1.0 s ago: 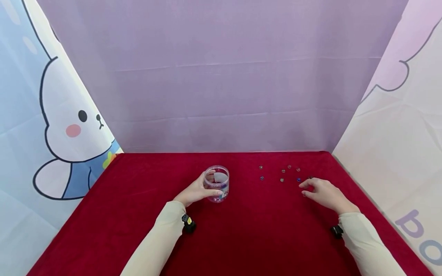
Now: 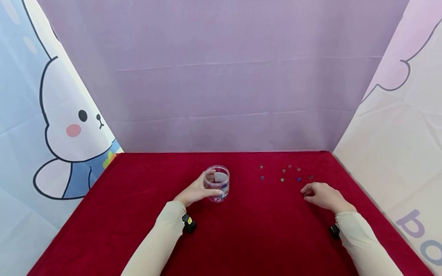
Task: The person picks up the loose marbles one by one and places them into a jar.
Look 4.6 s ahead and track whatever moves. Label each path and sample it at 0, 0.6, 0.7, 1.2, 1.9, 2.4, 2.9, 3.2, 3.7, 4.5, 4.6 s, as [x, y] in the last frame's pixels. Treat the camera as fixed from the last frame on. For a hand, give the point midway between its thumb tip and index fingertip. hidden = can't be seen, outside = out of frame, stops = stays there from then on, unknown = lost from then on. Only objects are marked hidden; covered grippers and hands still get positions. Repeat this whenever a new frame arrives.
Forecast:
small glass marble: [304, 195] [303, 194] [303, 194] [300, 191] [291, 185] [282, 181] [271, 179] [264, 178] [252, 176] [231, 176] [228, 175]
right hand: [303, 198] [303, 197] [303, 196] [300, 193] [292, 187] [283, 183] [271, 181] [263, 180] [252, 179] [230, 178] [228, 178]

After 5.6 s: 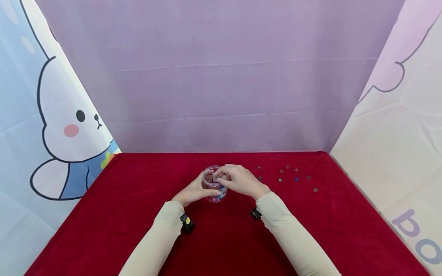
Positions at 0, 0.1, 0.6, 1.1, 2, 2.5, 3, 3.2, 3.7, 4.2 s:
right hand: [215, 180] [215, 180] [217, 180] [225, 178] [247, 178] [261, 178] [269, 177] [273, 175] [278, 175] [278, 177]

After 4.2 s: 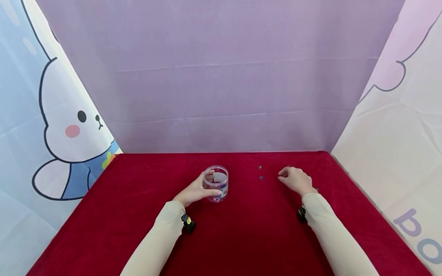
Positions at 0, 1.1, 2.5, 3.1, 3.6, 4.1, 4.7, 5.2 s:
greenish glass marble: [280, 179] [280, 179] [271, 172] [261, 169] [251, 168] [242, 167] [233, 167] [225, 170]
right hand: [278, 177] [279, 180] [271, 173] [260, 170] [249, 169] [239, 169] [231, 168] [223, 172]

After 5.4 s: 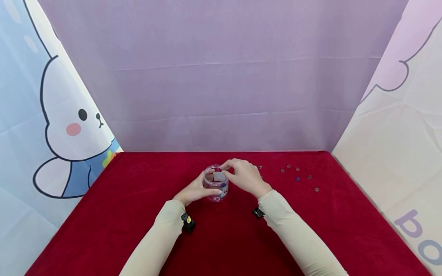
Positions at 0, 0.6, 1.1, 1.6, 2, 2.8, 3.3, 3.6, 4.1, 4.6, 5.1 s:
right hand: [221, 172] [216, 173] [219, 172] [224, 172] [233, 172] [253, 174] [269, 177] [279, 176] [296, 180] [312, 182] [315, 187]

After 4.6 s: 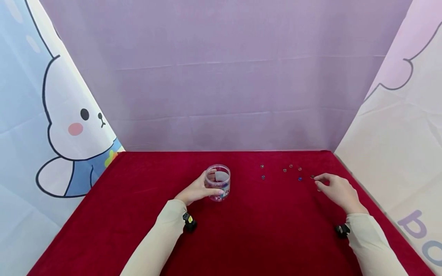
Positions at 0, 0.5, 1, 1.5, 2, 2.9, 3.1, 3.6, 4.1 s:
amber glass marble: [318, 189] [318, 189] [318, 189] [318, 189] [318, 188] [315, 184] [314, 183] [308, 179] [298, 175]
right hand: [314, 182] [318, 187] [317, 188] [317, 189] [318, 190] [315, 185] [313, 184] [306, 180] [297, 177]

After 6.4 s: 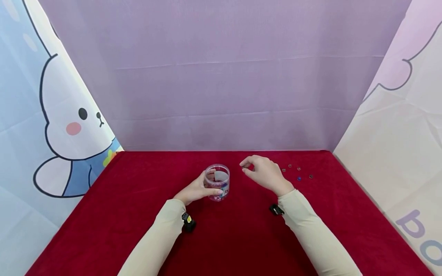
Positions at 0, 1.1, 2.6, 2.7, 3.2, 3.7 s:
amber glass marble: [242, 167] [225, 171] hidden hidden hidden hidden
right hand: [241, 170] [222, 172] [226, 167] [228, 167] [243, 165] [259, 166]

